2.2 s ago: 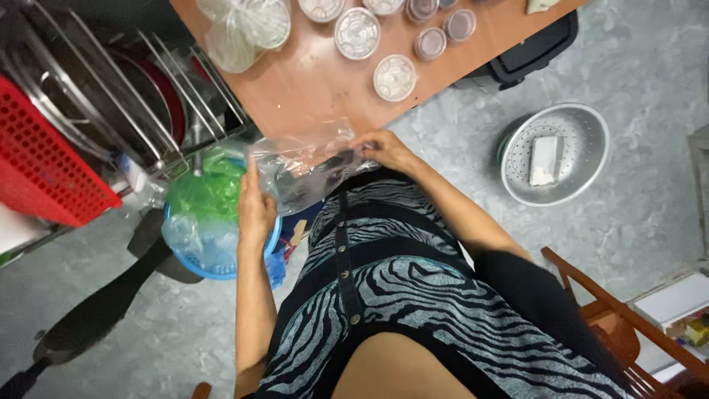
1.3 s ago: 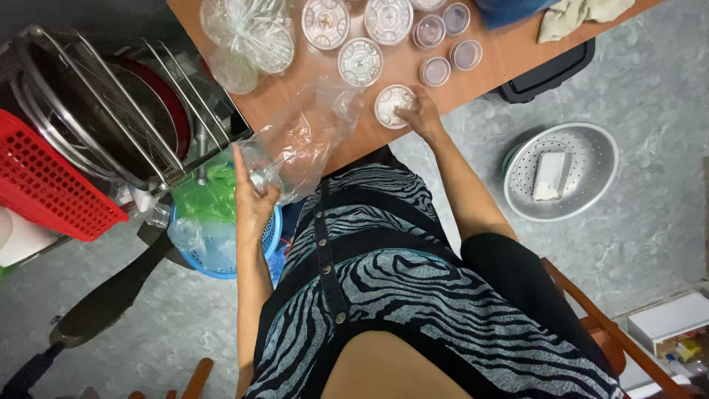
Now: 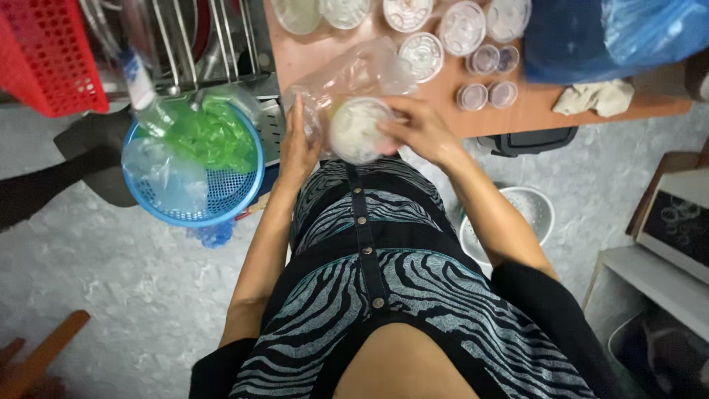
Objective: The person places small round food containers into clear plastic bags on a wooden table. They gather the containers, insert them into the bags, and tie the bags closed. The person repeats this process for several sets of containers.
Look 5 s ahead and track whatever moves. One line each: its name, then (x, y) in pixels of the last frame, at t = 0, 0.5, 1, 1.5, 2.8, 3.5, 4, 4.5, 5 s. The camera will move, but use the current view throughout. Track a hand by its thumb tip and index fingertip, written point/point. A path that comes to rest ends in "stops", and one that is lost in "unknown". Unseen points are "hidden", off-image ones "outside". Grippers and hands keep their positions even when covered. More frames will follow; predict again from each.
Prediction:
clear plastic bag: (346, 86) (345, 100) (346, 99) (345, 97) (354, 92) (345, 95) (341, 101) (343, 97) (356, 95)
round lidded container of white food: (360, 130) (329, 106) (327, 98) (332, 74) (337, 70) stops
round lidded container of pale greenish food: (420, 57) (420, 57) (420, 57) (420, 57) (431, 80) (333, 126) (346, 120) (343, 118) (359, 109)
left hand: (315, 138)/(295, 96) (303, 138)/(273, 98) (302, 146)/(283, 106) (301, 151)/(311, 116) (319, 146)/(303, 107) (323, 154)/(301, 119) (325, 155)/(306, 121) (326, 157)/(304, 124) (323, 143)/(298, 107)
right hand: (382, 128)/(375, 109) (344, 101)/(342, 90) (340, 89)/(342, 76) (342, 81)/(345, 68) (437, 96)/(436, 92) (356, 130)/(350, 111) (357, 120)/(365, 106) (352, 119)/(354, 93) (457, 67)/(455, 65)

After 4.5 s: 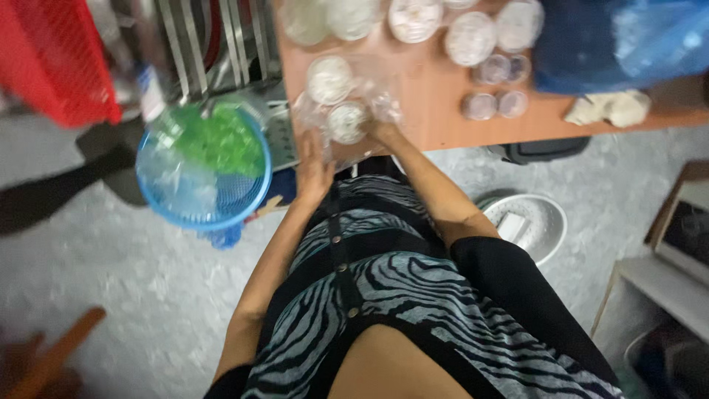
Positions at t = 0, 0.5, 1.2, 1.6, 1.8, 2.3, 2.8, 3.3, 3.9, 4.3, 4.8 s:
clear plastic bag: (348, 102) (361, 100) (358, 98) (356, 101) (360, 103) (350, 101) (356, 101) (362, 95) (356, 97) (351, 97) (350, 96)
round lidded container of pale greenish food: (348, 122) (362, 113) stops
round lidded container of pinkish food: (471, 39) (471, 39) (468, 46) (418, 97) (359, 135) (332, 121) (321, 117) (322, 111) (311, 113) stops
round lidded container of orange-tinted food: (415, 17) (415, 17) (415, 17) (415, 17) (415, 17) (415, 17) (415, 17) (415, 17) (415, 17) (435, 10) (457, 90)
left hand: (330, 161)/(310, 128) (328, 148)/(304, 112) (328, 146)/(305, 112) (320, 143)/(309, 117) (315, 143)/(312, 124) (317, 141)/(306, 127) (334, 142)/(324, 128) (328, 141)/(317, 127) (325, 136)/(295, 118) (367, 119)/(336, 89) (383, 84)/(384, 83)
right hand: (356, 123)/(358, 97) (462, 72)/(459, 69) (468, 64)/(468, 59) (439, 109)/(434, 96) (383, 132)/(376, 119) (349, 115)/(343, 102) (339, 105)/(338, 101) (337, 107)/(336, 97) (454, 27)/(458, 25) (436, 30)/(437, 27) (469, 107)/(467, 100)

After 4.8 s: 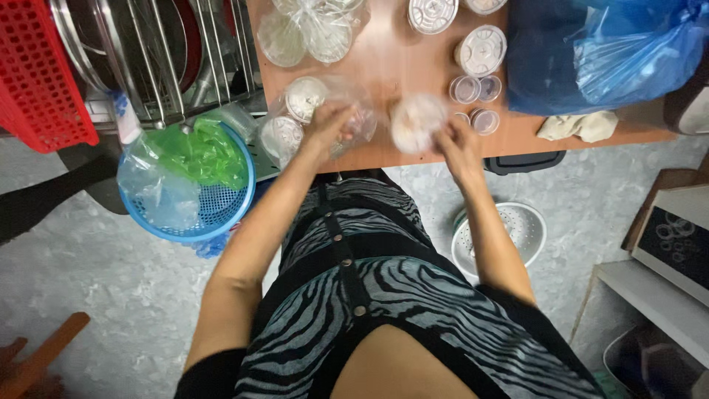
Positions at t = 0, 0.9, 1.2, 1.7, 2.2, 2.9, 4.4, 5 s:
clear plastic bag: (321, 120) (327, 120) (325, 112) (326, 107) (328, 105) (321, 106) (328, 124) (329, 129)
round lidded container of orange-tinted food: (419, 123) hidden hidden (351, 92) (363, 100) stops
left hand: (353, 110)/(356, 108) (372, 96)/(368, 94) (370, 78)/(368, 79) (387, 85)/(384, 79) (388, 90)/(385, 79) (351, 113)/(353, 97) (298, 141)/(299, 140) (299, 140)/(299, 137)
right hand: (436, 134)/(435, 127) (365, 135)/(366, 126) (368, 114)/(367, 108) (360, 97)/(374, 85) (375, 116)/(395, 106) (376, 102)/(376, 100) (375, 120)/(375, 121) (374, 117)/(373, 117)

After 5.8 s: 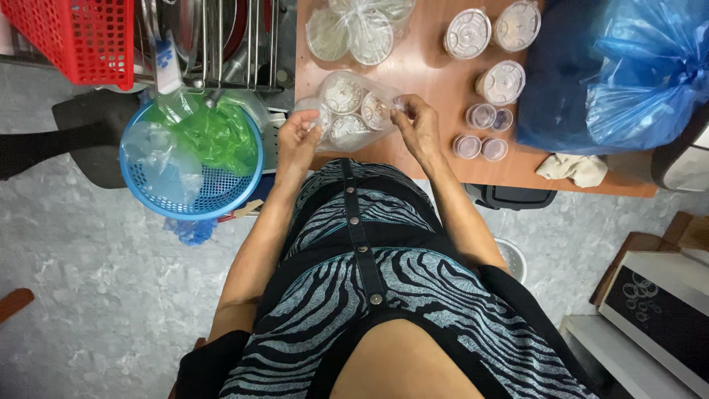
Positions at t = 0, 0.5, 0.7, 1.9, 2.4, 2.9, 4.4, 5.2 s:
clear plastic bag: (351, 112) (349, 117) (348, 116) (338, 116) (338, 116) (335, 116) (340, 114) (343, 119)
left hand: (321, 129)/(318, 115) (317, 130)/(315, 115) (317, 129)/(315, 114) (352, 119)/(363, 98) (352, 130)/(356, 95) (341, 133)/(341, 118) (361, 138)/(347, 117) (335, 135)/(328, 140)
right hand: (395, 112)/(396, 103) (393, 112)/(395, 105) (393, 113)/(394, 106) (369, 132)/(367, 125) (362, 138)/(359, 130) (357, 131)/(352, 124) (358, 116)/(355, 120) (376, 114)/(374, 104)

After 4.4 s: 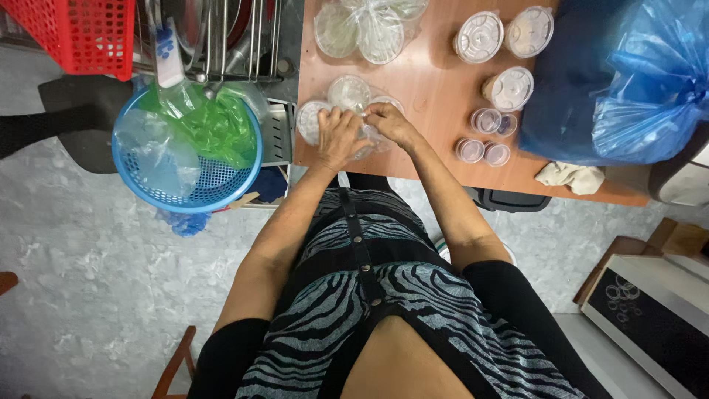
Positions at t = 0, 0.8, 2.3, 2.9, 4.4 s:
left hand: (372, 145)/(358, 122) (344, 140)/(337, 144) (363, 129)/(359, 127) (360, 134)/(357, 132) (368, 123)/(374, 119)
right hand: (368, 120)/(365, 123) (386, 117)/(385, 107) (386, 123)/(383, 113) (391, 118)/(390, 114) (378, 111)/(379, 111)

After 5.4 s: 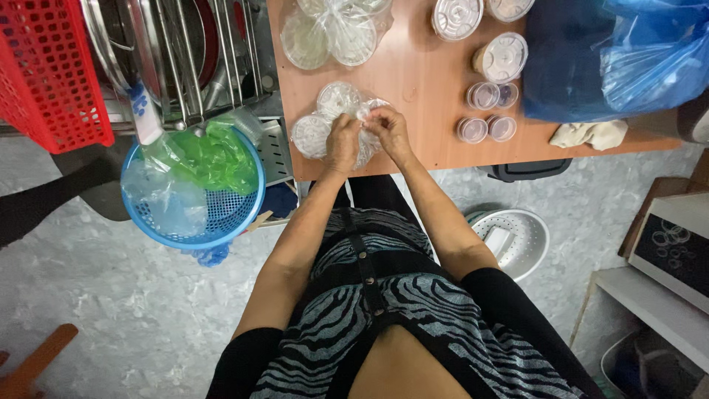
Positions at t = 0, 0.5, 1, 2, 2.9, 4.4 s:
round lidded container of white food: (338, 101) (338, 101) (338, 101) (338, 101) (355, 99) (358, 102)
round lidded container of pale greenish food: (361, 154) (361, 154) (361, 154) (361, 154) hidden (346, 151)
round lidded container of pinkish food: (311, 135) (311, 135) (311, 135) (311, 135) (318, 117) (321, 121)
round lidded container of orange-tinted food: (376, 115) (376, 115) (376, 115) (376, 115) (383, 125) (388, 132)
left hand: (358, 128)/(361, 124) (360, 130)/(359, 124) (359, 131)/(360, 127) (356, 129)/(353, 131) (367, 131)/(362, 131) (313, 134)/(308, 127)

